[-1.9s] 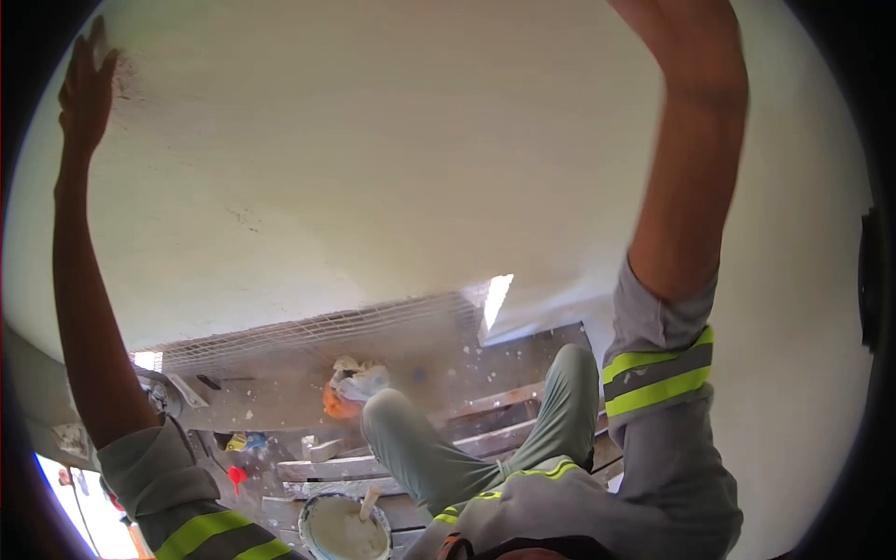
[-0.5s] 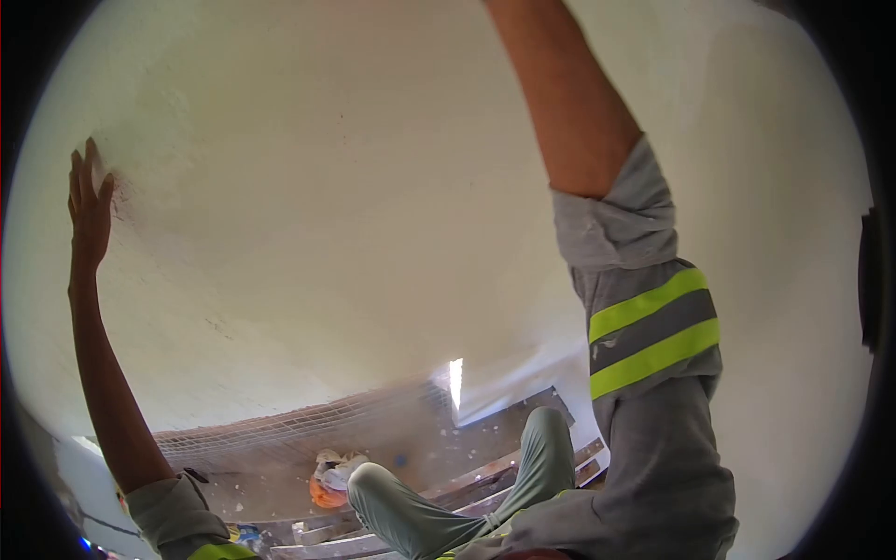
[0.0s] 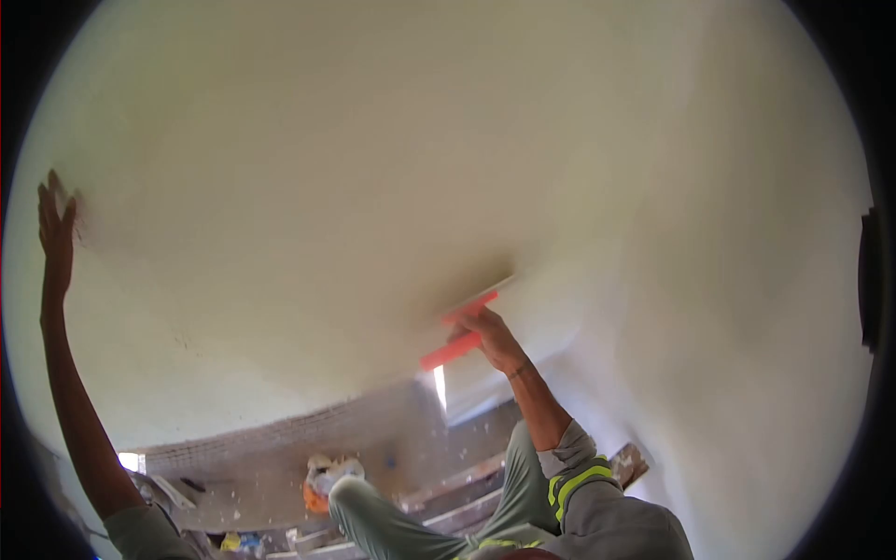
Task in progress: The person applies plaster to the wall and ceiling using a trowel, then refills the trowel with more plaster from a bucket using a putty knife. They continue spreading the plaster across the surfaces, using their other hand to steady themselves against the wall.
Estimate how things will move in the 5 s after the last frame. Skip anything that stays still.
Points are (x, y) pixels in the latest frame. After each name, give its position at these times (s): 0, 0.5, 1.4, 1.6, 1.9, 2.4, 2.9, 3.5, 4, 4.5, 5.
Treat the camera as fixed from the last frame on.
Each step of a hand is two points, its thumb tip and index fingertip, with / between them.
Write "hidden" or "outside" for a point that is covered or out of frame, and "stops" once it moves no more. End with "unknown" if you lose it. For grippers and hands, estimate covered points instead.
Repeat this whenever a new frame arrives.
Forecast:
steel plastering trowel with red handle: (469, 311) outside (377, 335) (227, 392) (370, 256) (106, 178) (175, 231) (252, 353) (222, 182) (356, 425) outside
left hand: (71, 204)/(53, 178) (70, 201)/(50, 177) (76, 198)/(51, 175) (69, 176)/(62, 157) (68, 219)/(55, 188) (47, 292)/(36, 254) (68, 316)/(52, 278) (82, 328)/(63, 294) (156, 540)/(165, 536) outside outside

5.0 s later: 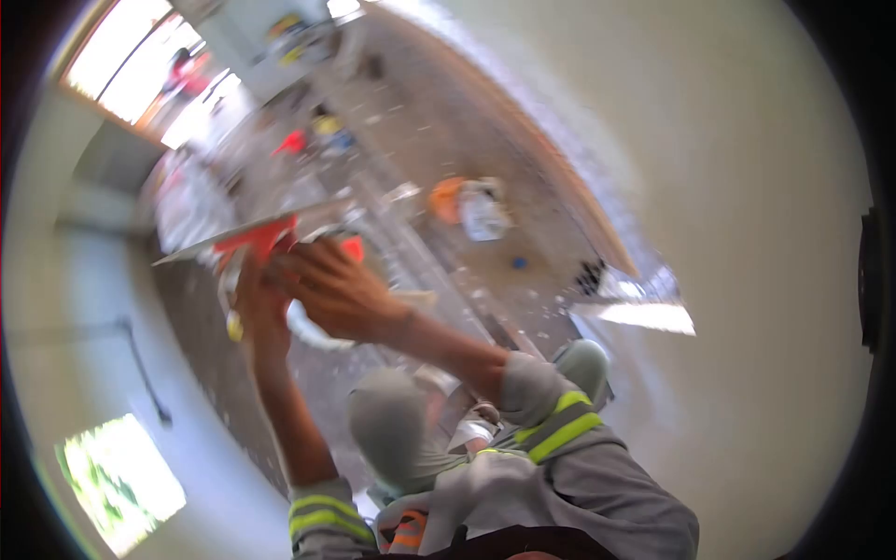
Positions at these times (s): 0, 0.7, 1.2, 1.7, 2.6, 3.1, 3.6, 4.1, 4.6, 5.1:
steel plastering trowel with red handle: (258, 235) (219, 327) (270, 284) (278, 299) (260, 352) (268, 301) (279, 292) (234, 341) (426, 186) (667, 311)
putty knife with wooden handle: (403, 300) (349, 291) (354, 266) (380, 321) (343, 311) (281, 339) (270, 303) (359, 294) (426, 305) (426, 305)
left hand: (253, 256)/(276, 237) (228, 333)/(223, 334) (271, 286)/(276, 288) (293, 309)/(293, 313) (251, 360)/(258, 344) (272, 305)/(275, 282) (274, 293)/(278, 270) (245, 315)/(254, 290) (401, 183)/(464, 181) (637, 272)/(646, 291)
right hand: (310, 296)/(293, 278) (370, 300)/(380, 294) (384, 272)/(381, 269) (404, 327)/(411, 319) (395, 323)/(408, 307) (352, 366)/(317, 340) (347, 345)/(331, 312) (382, 305)/(390, 302) (525, 188)/(507, 154) (690, 326)/(696, 302)

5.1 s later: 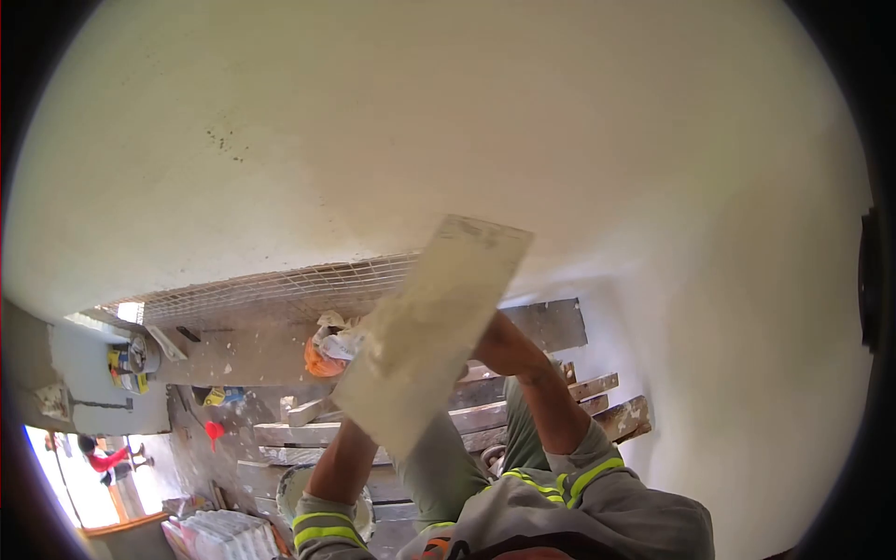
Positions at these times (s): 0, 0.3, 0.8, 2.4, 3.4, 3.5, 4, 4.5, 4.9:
steel plastering trowel with red handle: (433, 333) (497, 269) (516, 57) hidden hidden hidden hidden hidden hidden
left hand: (389, 336)/(418, 325) (254, 259)/(262, 235) unknown
right hand: (444, 336)/(429, 312) (498, 283)/(492, 276) (519, 67)/(505, 71) unknown

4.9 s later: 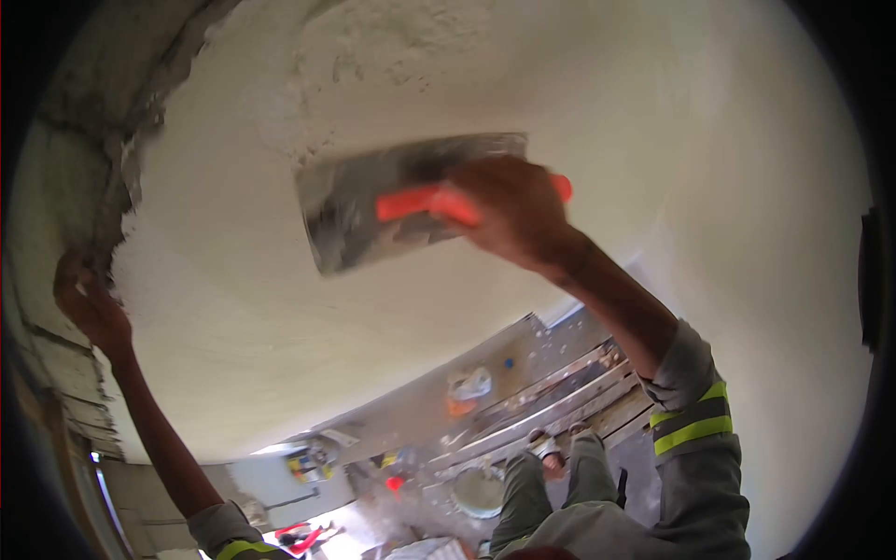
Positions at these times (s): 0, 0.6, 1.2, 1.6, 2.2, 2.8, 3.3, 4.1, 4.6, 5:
steel plastering trowel with red handle: (413, 200) (317, 269) (556, 21) outside (342, 301) (619, 35) outside (607, 108) (427, 123) (344, 217)
left hand: (86, 273)/(76, 251) (93, 241)/(84, 228) (93, 234)/(80, 229) (97, 233)/(83, 229) (92, 240)/(84, 228) (98, 228)/(81, 227) (101, 232)/(87, 232) (99, 227)/(79, 226) (101, 230)/(85, 228) (91, 236)/(81, 228)
right hand: (454, 194)/(461, 178) (333, 291)/(333, 281) (598, 44)/(598, 26) outside (365, 306)/(374, 277) (638, 62)/(638, 44) (488, 1)/(531, 4) (621, 126)/(631, 114) (464, 151)/(491, 133) (367, 260)/(394, 222)

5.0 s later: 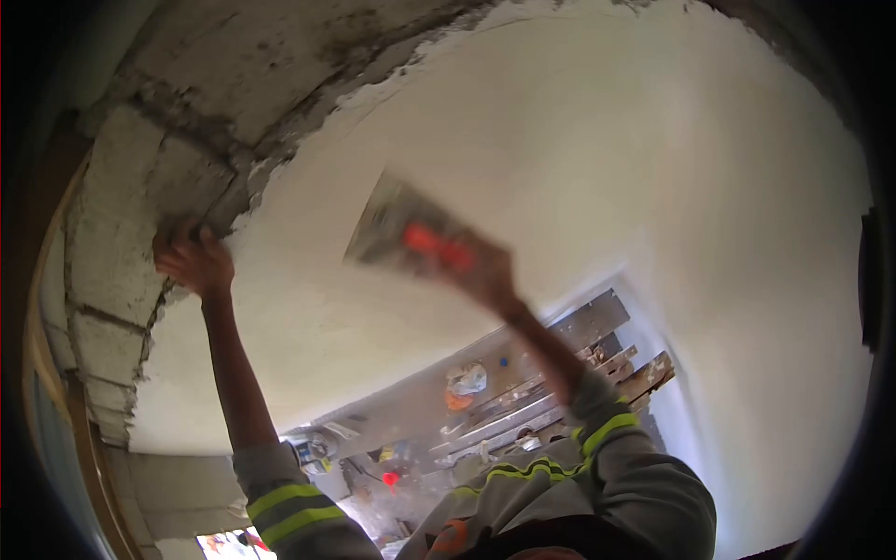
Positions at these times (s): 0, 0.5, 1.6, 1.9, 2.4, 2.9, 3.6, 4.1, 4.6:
steel plastering trowel with red handle: (416, 234) (405, 259) (596, 89) (465, 133) (534, 188) (377, 320) (607, 71) (643, 74) (520, 193)
right hand: (430, 261)/(447, 239) (413, 264)/(408, 255) (598, 85)/(606, 100) (477, 165)/(495, 158) (531, 201)/(539, 206) (385, 326)/(394, 303) (627, 99)/(634, 84) (646, 82)/(650, 96) (535, 202)/(541, 183)

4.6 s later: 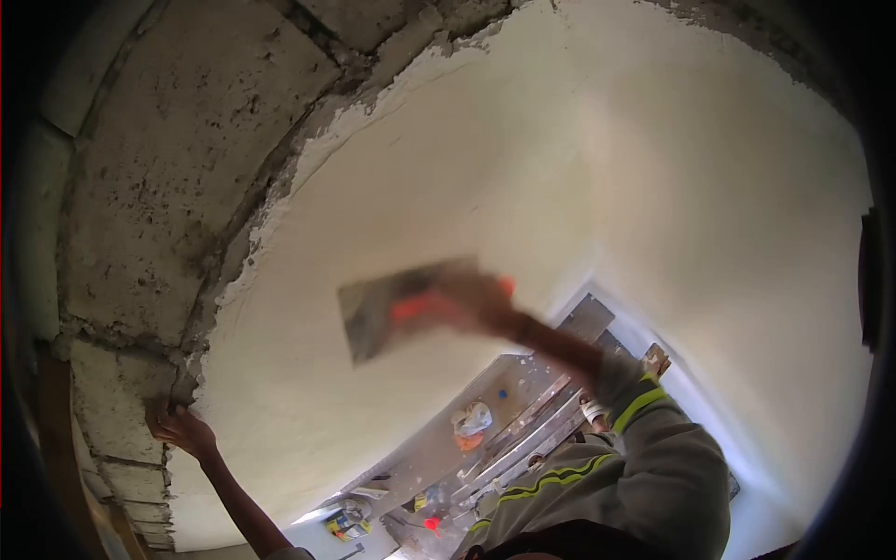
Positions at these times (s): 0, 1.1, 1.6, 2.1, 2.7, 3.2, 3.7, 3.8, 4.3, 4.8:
steel plastering trowel with red handle: (410, 308) (306, 329) (526, 146) (338, 405) (283, 359) (244, 420) (288, 390) (269, 372) (292, 423) (328, 349)
left hand: (180, 406)/(159, 399) (178, 404)/(160, 398) (178, 405)/(159, 396) (181, 412)/(160, 399) (183, 417)/(165, 400) (179, 414)/(166, 402) (158, 446)/(138, 438) stops
right hand: (428, 310)/(429, 290) (326, 346)/(330, 325) (525, 160)/(533, 167) (350, 406)/(357, 384) (300, 384)/(315, 362) (268, 422)/(257, 426) (314, 409)/(317, 400) (274, 388)/(285, 377) (303, 422)/(301, 422) (344, 354)/(355, 345)

